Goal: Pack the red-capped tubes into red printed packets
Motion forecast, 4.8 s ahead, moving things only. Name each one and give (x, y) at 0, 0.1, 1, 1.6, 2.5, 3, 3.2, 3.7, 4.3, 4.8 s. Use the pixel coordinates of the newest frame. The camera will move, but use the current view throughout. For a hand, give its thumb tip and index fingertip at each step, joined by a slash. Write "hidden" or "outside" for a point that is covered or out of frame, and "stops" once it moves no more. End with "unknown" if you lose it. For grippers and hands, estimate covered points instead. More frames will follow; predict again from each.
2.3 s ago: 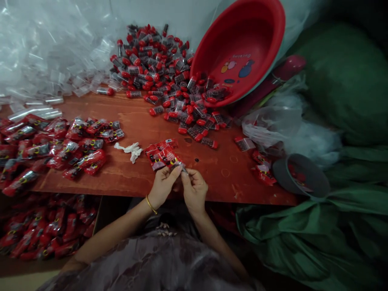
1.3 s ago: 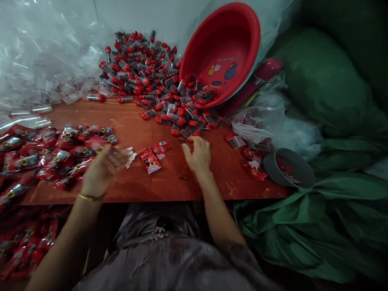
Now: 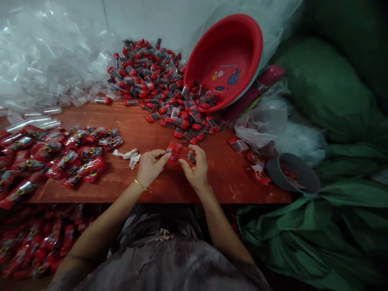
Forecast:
red printed packet: (173, 152) (174, 152) (165, 160) (176, 174) (171, 164) (166, 160) (168, 161) (161, 163) (149, 167) (153, 171)
red-capped tube: (192, 157) (197, 157) (197, 157) (197, 157) (197, 157) (198, 164) (198, 165) (186, 182) (169, 188) (172, 191)
left hand: (171, 154)/(172, 157) (170, 155)/(173, 154) (175, 163)/(174, 168) (177, 174)/(173, 179) (173, 164)/(173, 163) (168, 159)/(166, 161) (171, 159)/(167, 162) (166, 161)/(167, 164) (156, 164)/(159, 167) (162, 172)/(164, 173)
right hand: (182, 158)/(185, 148) (181, 161)/(181, 151) (177, 169)/(170, 168) (178, 167)/(176, 170) (189, 161)/(179, 164) (200, 172)/(200, 163) (194, 169)/(204, 161) (192, 181)/(185, 182) (175, 186)/(171, 189) (177, 188)/(173, 192)

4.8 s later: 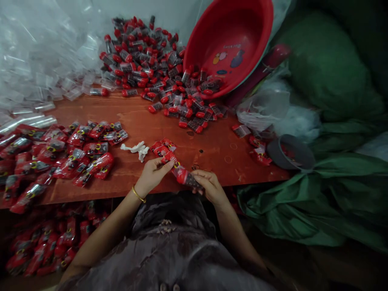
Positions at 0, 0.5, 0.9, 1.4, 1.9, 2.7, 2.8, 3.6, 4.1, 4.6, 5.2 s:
red printed packet: (173, 162) (178, 162) (178, 159) (172, 151) hidden hidden hidden hidden hidden hidden hidden
red-capped tube: (189, 179) (190, 173) (187, 167) (182, 156) hidden hidden hidden hidden hidden hidden hidden
red printed packet: hidden hidden hidden hidden (168, 155) (173, 150) (179, 151) (185, 158) (187, 159) (189, 163) (188, 159)
red-capped tube: hidden hidden hidden hidden (193, 142) hidden hidden (207, 152) (199, 149) (206, 178) (199, 166)
left hand: (178, 163)/(178, 163) (188, 172)/(182, 167) (192, 168)/(190, 172) (186, 157)/(183, 161) (156, 145)/(151, 141) (182, 150)/(180, 153) (181, 150)/(180, 151) (189, 159)/(184, 157) (189, 156)/(182, 162) (191, 160)/(185, 163) (198, 166)/(193, 164)
right hand: (192, 176)/(187, 180) (195, 173)/(189, 175) (190, 171)/(189, 174) (185, 159)/(188, 158) (202, 147)/(191, 139) (185, 156)/(176, 151) (191, 159)/(183, 148) (187, 159)/(184, 167) (195, 150)/(200, 150) (207, 178)/(204, 177) (202, 166)/(199, 166)

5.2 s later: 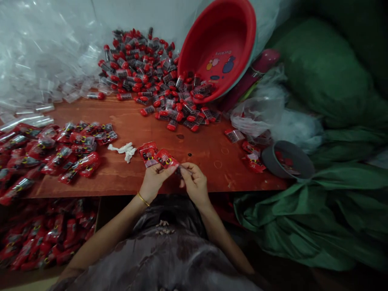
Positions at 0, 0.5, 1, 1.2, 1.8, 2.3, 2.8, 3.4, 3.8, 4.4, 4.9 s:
red printed packet: (167, 160) (161, 154) (155, 153) (96, 141) hidden hidden hidden hidden hidden hidden hidden
red-capped tube: (176, 167) (174, 163) (162, 156) hidden hidden hidden hidden hidden hidden hidden hidden
bunch of red-capped tubes: hidden hidden (186, 116) (186, 111) (187, 135) (194, 137) stops
red-capped tube: hidden hidden hidden hidden (184, 148) (184, 148) (184, 148) (184, 148) (184, 148) (184, 148) (175, 158)
left hand: (176, 168)/(174, 166) (172, 161)/(171, 164) (161, 155)/(160, 158) (102, 142)/(109, 142) (154, 161)/(154, 152) (145, 159)/(146, 148) (145, 161)/(143, 151) (153, 160)/(153, 155) (157, 160)/(156, 157) (150, 152)/(149, 156) (148, 153)/(148, 159)
right hand: (182, 168)/(180, 168) (177, 168)/(175, 167) (163, 156)/(168, 161) (173, 115)/(181, 108) (186, 141)/(187, 128) (153, 164)/(151, 153) (152, 163)/(148, 156) (157, 163)/(153, 154) (160, 161)/(163, 173) (164, 154)/(159, 162) (173, 161)/(171, 158)

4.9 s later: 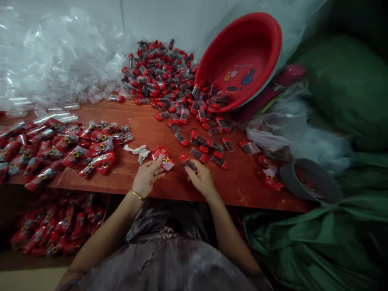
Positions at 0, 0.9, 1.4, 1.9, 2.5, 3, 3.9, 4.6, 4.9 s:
red printed packet: (163, 158) (169, 165) (168, 160) (166, 156) (163, 158) hidden hidden hidden hidden
red-capped tube: (189, 164) (184, 179) (184, 174) (176, 164) (171, 163) hidden hidden hidden hidden
red printed packet: hidden hidden hidden hidden hidden (161, 159) (162, 156) (169, 154) (175, 159)
left hand: (164, 157)/(162, 162) (176, 167)/(173, 165) (181, 172)/(175, 167) (178, 165)/(175, 164) (172, 164)/(171, 164) (106, 140)/(115, 139) (164, 163)/(164, 161) (168, 160)/(167, 150) (176, 160)/(175, 164)
right hand: (186, 167)/(183, 164) (182, 182)/(179, 179) (182, 175)/(179, 172) (181, 169)/(179, 170) (170, 167)/(178, 169) (190, 152)/(197, 145) (183, 167)/(182, 160) (174, 158)/(170, 163) (183, 160)/(179, 168)

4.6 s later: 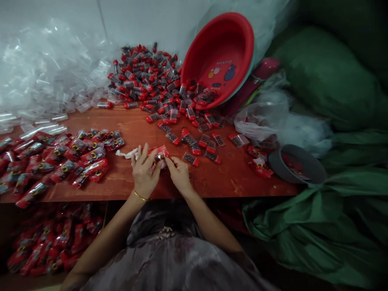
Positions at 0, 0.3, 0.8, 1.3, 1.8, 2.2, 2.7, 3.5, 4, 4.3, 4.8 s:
red printed packet: (161, 155) (166, 159) (169, 161) (167, 162) (167, 165) (170, 168) (169, 167) (166, 160) (161, 158) (165, 161) (167, 157)
red-capped tube: (191, 159) (191, 159) (191, 157) (190, 170) (195, 158) (187, 185) (183, 183) (180, 171) (173, 174) (179, 173) (181, 171)
left hand: (160, 161)/(158, 151) (166, 160)/(167, 164) (172, 157)/(167, 159) (170, 159)/(165, 163) (169, 161)/(166, 166) (173, 163)/(169, 169) (178, 170)/(175, 170) (178, 164)/(176, 166) (175, 163)/(178, 165) (183, 169)/(184, 167) (179, 165)/(180, 165)
right hand: (166, 158)/(163, 164) (174, 160)/(172, 168) (186, 161)/(185, 154) (183, 174)/(197, 165) (193, 164)/(198, 160) (192, 184)/(187, 184) (185, 180)/(181, 181) (182, 175)/(180, 174) (178, 174)/(176, 178) (181, 175)/(177, 175) (179, 175)/(177, 173)

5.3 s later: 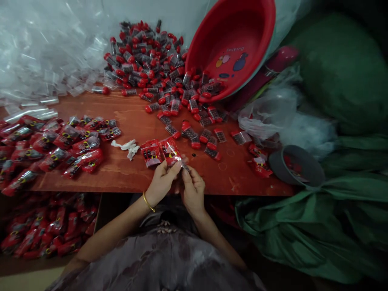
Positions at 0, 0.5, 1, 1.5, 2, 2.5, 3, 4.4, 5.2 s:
red printed packet: (170, 152) (167, 158) (153, 160) hidden hidden hidden hidden hidden hidden
red-capped tube: (181, 165) (181, 167) (161, 165) hidden hidden hidden hidden hidden hidden
red printed packet: hidden hidden hidden (152, 153) (151, 153) (155, 152) (154, 150) (158, 156) (161, 158)
red-capped tube: hidden hidden hidden (192, 137) (185, 141) (184, 151) (184, 151) (185, 152) (181, 177)
left hand: (183, 160)/(186, 162) (181, 163)/(183, 167) (155, 157)/(160, 159) (15, 142)/(41, 133) (149, 155)/(148, 145) (155, 157)/(156, 152) (158, 159)/(159, 155) (160, 153)/(157, 158) (163, 155)/(160, 159)

